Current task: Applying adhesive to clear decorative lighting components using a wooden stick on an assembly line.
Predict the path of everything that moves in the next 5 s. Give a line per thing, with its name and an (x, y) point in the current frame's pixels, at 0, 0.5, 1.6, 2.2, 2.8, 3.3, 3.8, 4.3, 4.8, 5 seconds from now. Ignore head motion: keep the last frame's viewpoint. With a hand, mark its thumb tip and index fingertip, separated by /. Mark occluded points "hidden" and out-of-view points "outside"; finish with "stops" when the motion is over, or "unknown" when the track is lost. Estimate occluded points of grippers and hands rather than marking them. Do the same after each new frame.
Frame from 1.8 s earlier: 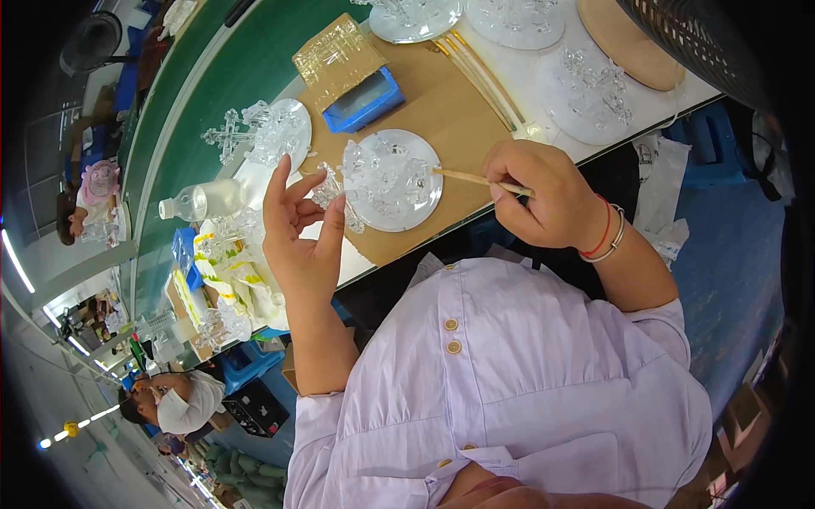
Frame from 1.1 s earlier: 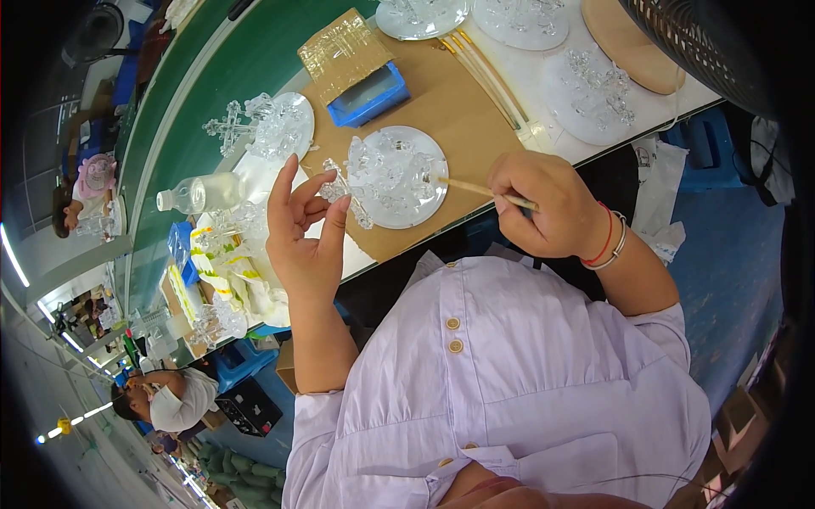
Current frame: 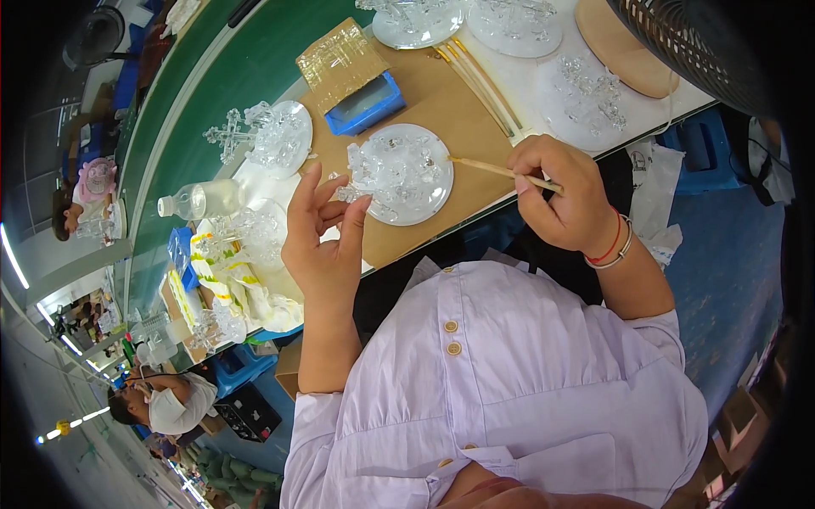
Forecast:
wooden glue stick: (506, 173) (501, 186) (406, 84) (412, 81) (446, 186) (447, 180) (449, 192) (454, 189) (465, 175) (470, 183)
clear cross ornament on white round base: (399, 177) (403, 173) (356, 197) (352, 197) (356, 196) (356, 197) (359, 197) (369, 196) (380, 191) (382, 190)
left hand: (365, 198)/(314, 164) (375, 200)/(322, 165) (350, 227)/(292, 208) (352, 226)/(293, 205) (351, 227)/(290, 205) (349, 233)/(286, 205) (345, 232)/(289, 197) (361, 226)/(311, 190) (383, 215)/(330, 181) (382, 216)/(329, 181)
right hand: (528, 180)/(525, 174) (523, 195)/(521, 190) (419, 78)/(424, 76) (428, 78)/(433, 76) (468, 189)/(465, 185) (467, 181)/(467, 177) (470, 196)/(468, 191) (477, 195)/(472, 189) (487, 182)/(483, 175) (493, 189)/(490, 183)

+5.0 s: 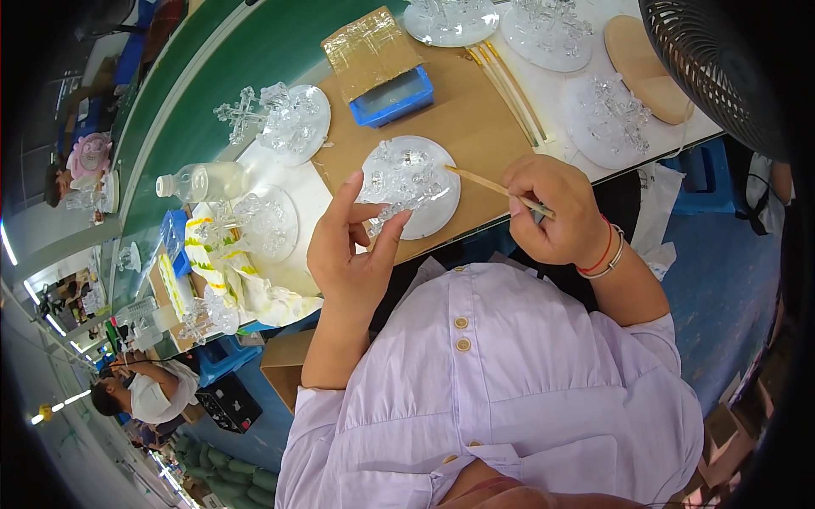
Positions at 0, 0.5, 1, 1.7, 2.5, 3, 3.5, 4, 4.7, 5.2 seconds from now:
wooden glue stick: (499, 190) (505, 191) (501, 217) (510, 210) (504, 222) (458, 67) (483, 76) (470, 158) (470, 158) (469, 148)
clear cross ornament on white round base: (409, 188) (409, 187) (415, 185) (414, 184) (411, 188) (402, 198) (390, 183) stops
left hand: (404, 215)/(355, 172) (403, 213)/(354, 171) (411, 206)/(365, 163) (413, 213)/(365, 168) (399, 243)/(377, 192) (410, 240)/(382, 208) (394, 218)/(365, 198) (396, 220)/(364, 195) (394, 223)/(355, 193) (393, 223)/(356, 193)
right hand: (521, 198)/(520, 192) (525, 201)/(525, 195) (524, 225)/(523, 221) (528, 220)/(529, 212) (529, 229)/(528, 225) (469, 45)/(478, 51) (503, 59)/(508, 64) (486, 143)/(493, 144) (481, 150)/(488, 151) (483, 136)/(486, 140)

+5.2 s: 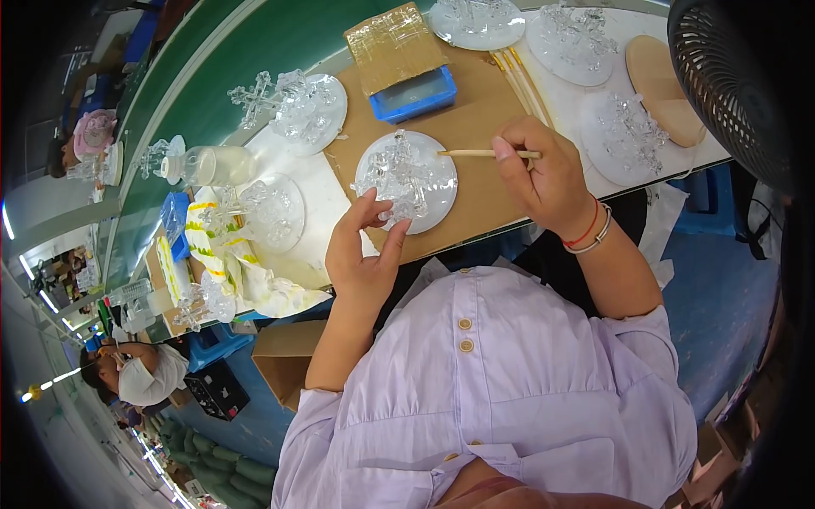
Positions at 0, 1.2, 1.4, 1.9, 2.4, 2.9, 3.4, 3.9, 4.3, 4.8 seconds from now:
wooden glue stick: (489, 154) (495, 181) (498, 188) (490, 209) (500, 189) (499, 187) (545, 194) (563, 179) (567, 175) (561, 181)
clear cross ornament on white round base: (166, 158) (166, 158) (166, 158) (166, 158) (166, 158) (166, 158) (252, 59) (255, 31) (129, 127) (194, 268)
right hand: (504, 143)/(506, 148) (508, 173)/(510, 174) (507, 189)/(509, 188) (502, 200)/(506, 201) (513, 185)/(516, 187) (512, 186)/(517, 189) (592, 190)/(587, 196) (622, 178)/(616, 180) (628, 176)/(618, 178) (619, 180)/(609, 185)

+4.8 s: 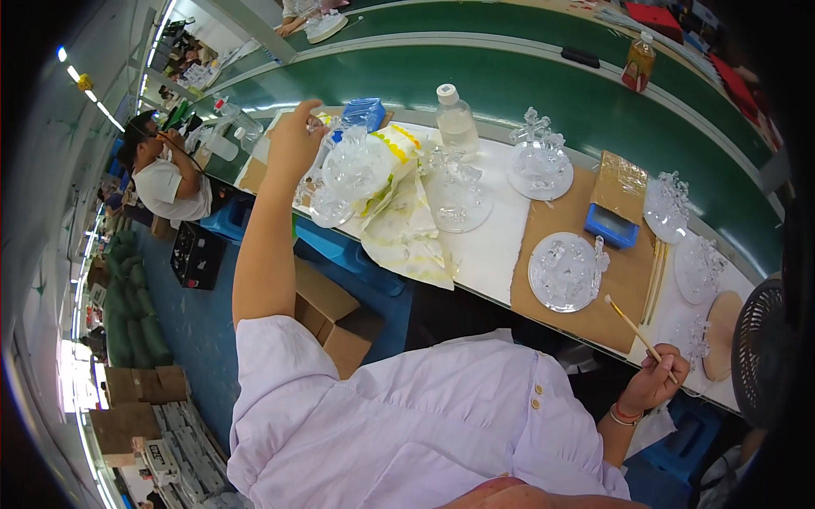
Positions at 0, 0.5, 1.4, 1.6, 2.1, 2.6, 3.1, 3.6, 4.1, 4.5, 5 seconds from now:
wooden glue stick: (642, 338) (643, 340) (628, 337) (617, 328) (622, 327) (623, 332) (625, 329) (629, 325) (630, 320) (622, 333) (616, 339)
clear cross ornament on white round base: (354, 163) (374, 181) (389, 190) stops
left hand: (324, 127)/(319, 102) (348, 161)/(336, 137) (548, 303)/(572, 287) (554, 295)/(571, 288) (573, 295)/(584, 288) (577, 298)/(589, 289) (569, 291)/(578, 278) (578, 292)/(585, 285) stops
right hand: (671, 359)/(663, 359) (671, 362)/(665, 361) (646, 347)/(644, 347) (627, 335)/(627, 335) (631, 332)/(632, 332) (630, 334)/(632, 336) (632, 333)/(634, 333) (635, 329)/(638, 330) (636, 325)/(637, 327) (630, 336)/(632, 338) (621, 342)/(623, 344)

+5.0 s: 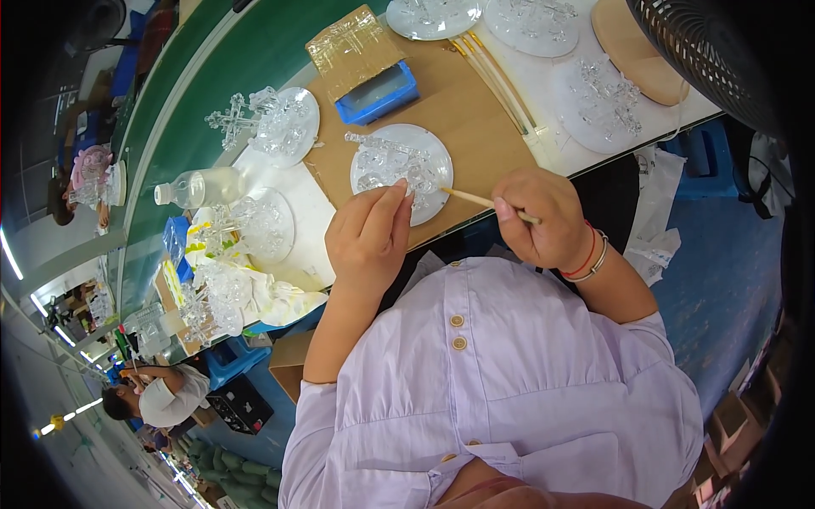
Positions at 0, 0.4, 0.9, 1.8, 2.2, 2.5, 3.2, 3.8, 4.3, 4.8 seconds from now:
wooden glue stick: (490, 204) (517, 204) (544, 205) (559, 218) (562, 209) (602, 209) (631, 189) (636, 191) (638, 184) (628, 180)
clear cross ornament on white round base: (400, 172) (402, 172) (398, 166) (402, 161) (402, 161) (402, 161) outside outside outside outside
left hand: (406, 195)/(404, 185) (397, 203)/(385, 191) (410, 193)/(410, 181) (299, 293)/(295, 287) (307, 289)/(286, 279) (384, 164)/(405, 119) unknown
right hand: (502, 198)/(504, 200) (535, 202)/(534, 200) (585, 201)/(582, 204) (619, 212)/(610, 214) (620, 183)/(614, 193) (654, 198)/(647, 210) (662, 171)/(655, 185) (660, 179)/(655, 190) (662, 179)/(657, 186) (656, 190)/(653, 197)

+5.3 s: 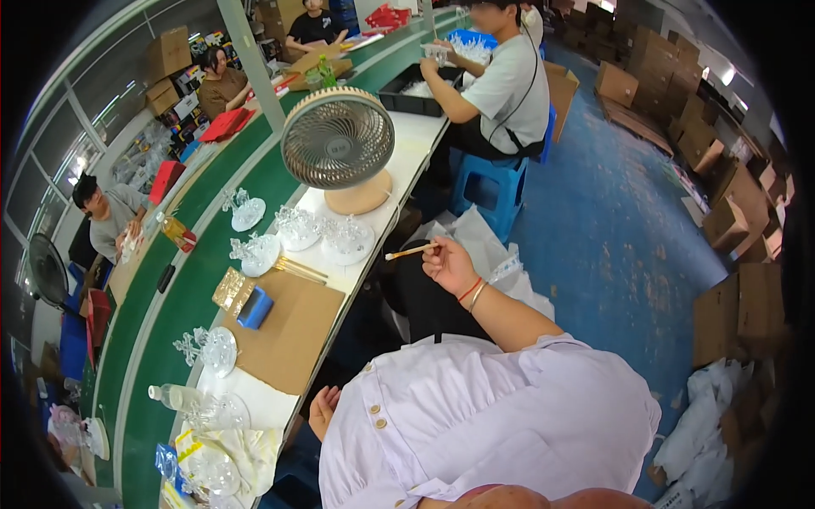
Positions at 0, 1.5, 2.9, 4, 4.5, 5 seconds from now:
wooden glue stick: (413, 251) (368, 287) (326, 275) (255, 281) stops
clear cross ornament on white round base: (214, 471) (214, 471) (142, 437) (281, 356) stops
left hand: (320, 395)/(325, 387) (299, 433)/(304, 425) (134, 468)/(111, 470) (294, 386)/(284, 387) (278, 392)/(270, 383) (280, 394)/(288, 390)
right hand: (437, 239)/(436, 248) (377, 266)/(378, 273) (328, 244)/(328, 251) (253, 273)/(256, 270) (257, 279)/(255, 271) (257, 275)/(262, 269)

